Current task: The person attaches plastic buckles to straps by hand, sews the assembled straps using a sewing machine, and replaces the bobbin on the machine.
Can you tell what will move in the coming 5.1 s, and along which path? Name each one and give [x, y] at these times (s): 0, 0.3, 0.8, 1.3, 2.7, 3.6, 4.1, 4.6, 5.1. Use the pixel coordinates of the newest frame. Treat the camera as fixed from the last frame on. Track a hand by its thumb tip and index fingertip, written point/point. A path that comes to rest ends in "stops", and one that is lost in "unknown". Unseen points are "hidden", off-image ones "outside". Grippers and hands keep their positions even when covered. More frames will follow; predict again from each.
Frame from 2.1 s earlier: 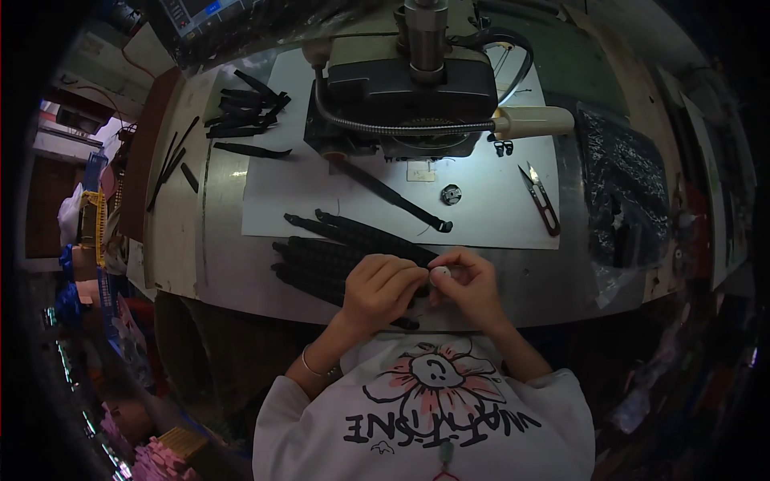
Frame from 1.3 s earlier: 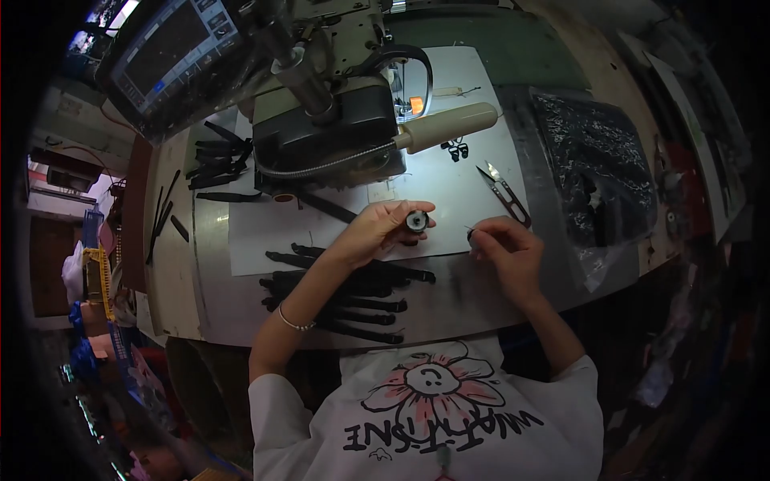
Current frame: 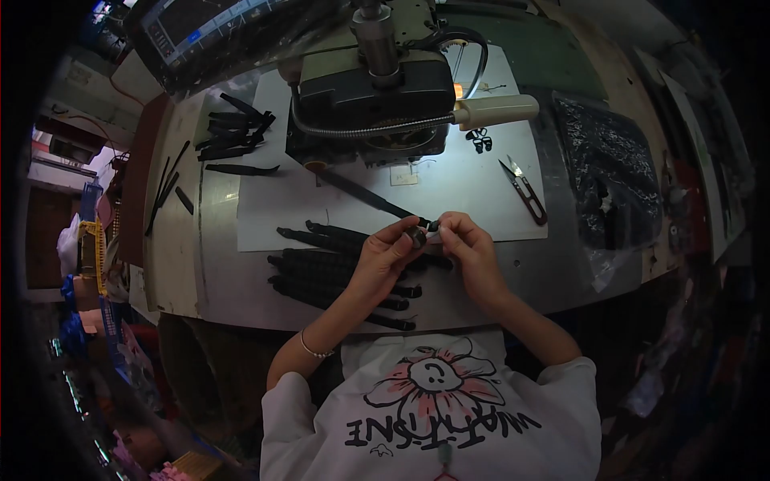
round metal bobbin case: [416, 237] [415, 250] [411, 273] [410, 281] [371, 360] hidden hidden hidden hidden
thread snips: [525, 191] [525, 191] [525, 191] [525, 191] [525, 191] [527, 188] outside hidden hidden
left hand: [405, 238]/[414, 218] [417, 262]/[400, 243] [419, 289]/[387, 257] [255, 66]/[256, 16] [378, 377]/[368, 348] [388, 314]/[382, 301] [392, 315]/[385, 304] [393, 327]/[385, 318] [387, 331]/[379, 322]
right hand: [441, 232]/[441, 236] [418, 242]/[421, 240] [417, 288]/[409, 276] [416, 288]/[404, 295] [372, 359]/[374, 370] [533, 213]/[539, 201] outside [524, 99]/[517, 88] [494, 143]/[511, 106]

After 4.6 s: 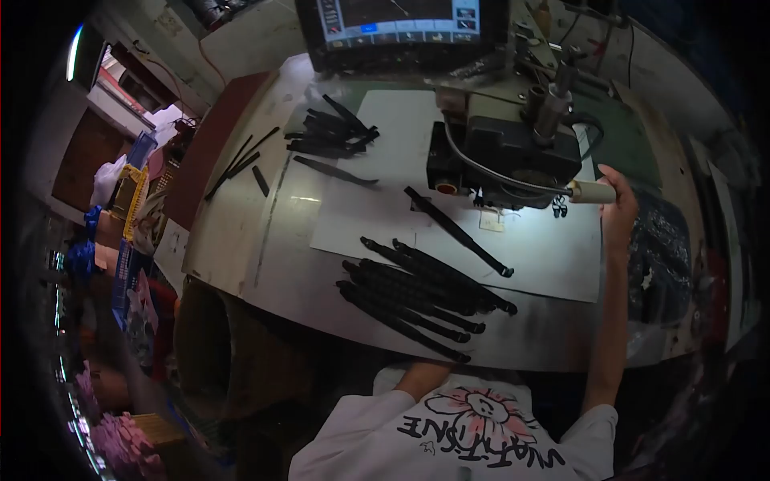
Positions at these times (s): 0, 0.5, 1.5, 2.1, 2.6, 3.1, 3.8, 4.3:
black fabric strap: [457, 232] [457, 232] [468, 241] [458, 226] [456, 229] [420, 251] [443, 228] [445, 235]
left hand: [427, 362]/[422, 352] [421, 365]/[415, 355] [441, 320]/[452, 305] [516, 247]/[513, 247] [506, 259]/[509, 253] [421, 303]/[432, 299] [493, 255]/[496, 233] [505, 257]/[503, 250]
right hand: [604, 178]/[600, 167] [590, 209]/[609, 183] [514, 262]/[509, 269] [525, 249]/[532, 241] [519, 255]/[525, 252] [407, 211]/[417, 205] [510, 249]/[505, 251] [553, 215]/[562, 214]

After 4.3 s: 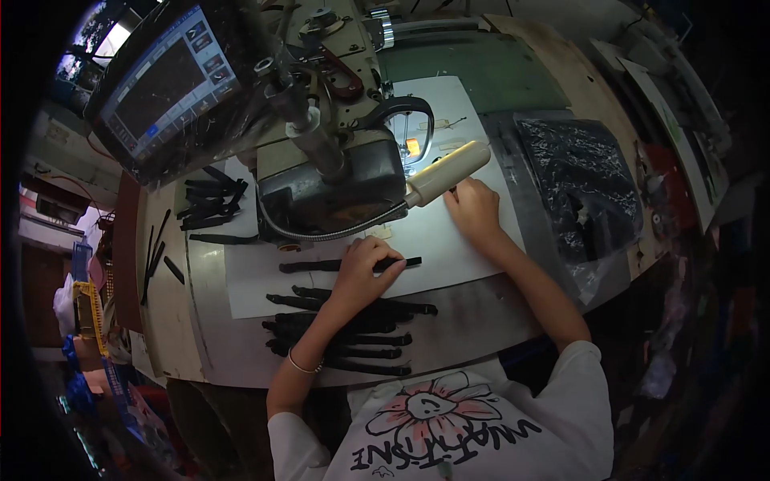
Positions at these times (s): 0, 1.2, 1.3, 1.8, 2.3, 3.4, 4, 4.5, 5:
black fabric strap: [334, 265] [347, 265] [341, 265] [341, 265] [338, 268] [326, 268] [311, 251] [314, 247] [319, 243]
black plastic buckle: hidden [419, 282] [433, 262] [421, 251] [417, 253] [406, 253] hidden hidden hidden
left hand: [400, 265]/[396, 258] [402, 284]/[406, 276] [406, 267]/[401, 255] [408, 258]/[402, 253] [407, 261]/[404, 256] [387, 266]/[386, 251] [367, 231]/[365, 223] [363, 241]/[374, 224] [364, 248]/[378, 224]
right hand: [443, 194]/[453, 189] [428, 280]/[428, 278] [438, 266]/[440, 264] [425, 260]/[433, 259] [420, 264]/[426, 261] [406, 252]/[407, 254] [390, 216]/[403, 220] [393, 214]/[404, 217] [393, 220]/[396, 215]

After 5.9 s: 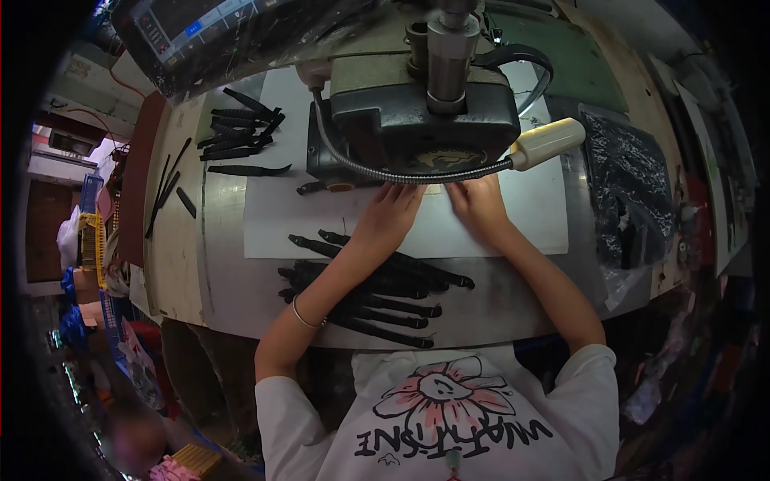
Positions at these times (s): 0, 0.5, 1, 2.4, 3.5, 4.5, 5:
black fabric strap: [361, 183] [365, 182] [414, 194] [384, 205] [395, 232] stops
black fabric strap: [249, 171] [249, 171] [249, 171] [249, 171] [249, 184] [423, 211] [423, 211]
black plastic buckle: hidden hidden [445, 190] [472, 206] [481, 281] stops
black plastic buckle: hidden hidden hidden hidden hidden [478, 215] [473, 255]
left hand: [403, 208]/[426, 179] [400, 211]/[424, 184] [424, 202]/[421, 186] [464, 212]/[459, 214] [270, 192]/[265, 185] [477, 205]/[475, 224] [472, 255]/[460, 264]
right hand: [451, 181]/[448, 171] [448, 184]/[449, 176] [453, 190]/[455, 187] [489, 200]/[483, 195] [582, 125]/[565, 120] [485, 224]/[490, 221] [478, 262]/[477, 260]

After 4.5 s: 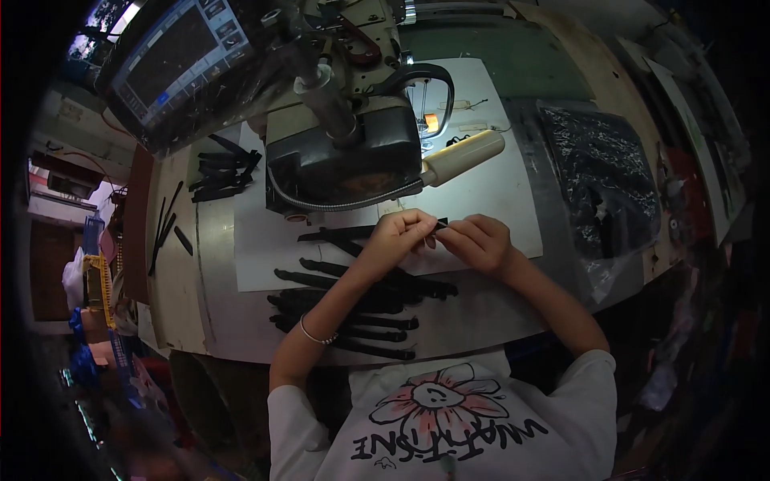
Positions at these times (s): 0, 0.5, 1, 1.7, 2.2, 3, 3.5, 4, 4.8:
black fabric strap: [361, 232] [361, 232] [369, 232] [368, 233] [360, 235] [349, 236] [335, 231] [318, 238] [317, 234]
black plastic buckle: [436, 227] [437, 266] [459, 225] [446, 221] [445, 218] [429, 235] hidden hidden hidden
left hand: [433, 218]/[436, 235] [435, 266]/[427, 275] [438, 233]/[429, 225] [438, 230]/[434, 226] [429, 229]/[425, 226] [420, 246]/[421, 232] [386, 226]/[387, 211] [377, 205]/[377, 196] [371, 216]/[394, 203]
right hand: [444, 235]/[444, 231] [442, 272]/[442, 270] [464, 231]/[469, 229] [448, 230]/[456, 230] [448, 228]/[456, 226] [435, 242]/[431, 238] [409, 208]/[413, 215] [407, 197]/[413, 197] [405, 198]/[416, 193]

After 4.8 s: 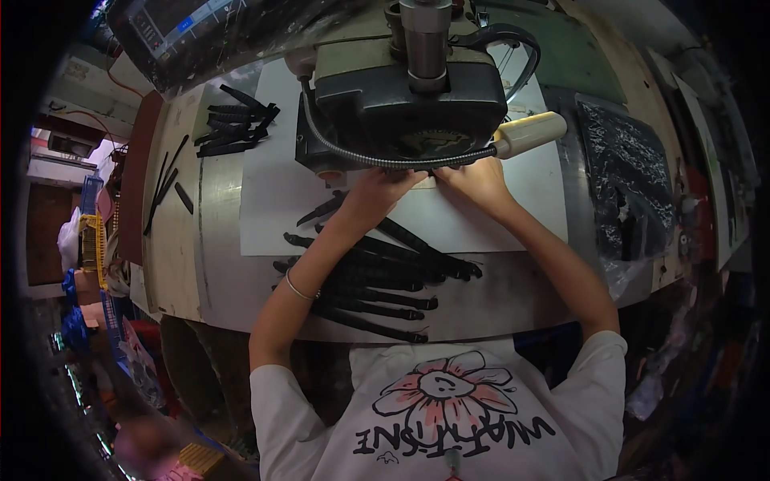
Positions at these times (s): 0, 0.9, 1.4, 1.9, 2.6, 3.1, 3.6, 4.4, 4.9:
black fabric strap: [342, 197] [355, 189] [349, 180] [351, 178] [430, 188] [411, 177] stops
black plastic buckle: hidden hidden hidden hidden [446, 203] [461, 192] stops
left hand: [399, 184]/[426, 173] [390, 199]/[422, 171] [388, 202]/[420, 173] [387, 204]/[419, 175] [353, 369]/[373, 358] [378, 329]/[376, 336] [393, 330]/[390, 338] [390, 326]/[385, 334] [385, 278]/[394, 291]
right hand: [437, 169]/[449, 166] [442, 176]/[447, 171] [441, 176]/[444, 166] [443, 179]/[444, 170] [453, 217]/[454, 208] [477, 180]/[479, 179] [477, 178]/[479, 178] [477, 182]/[478, 182] [448, 260]/[440, 240]

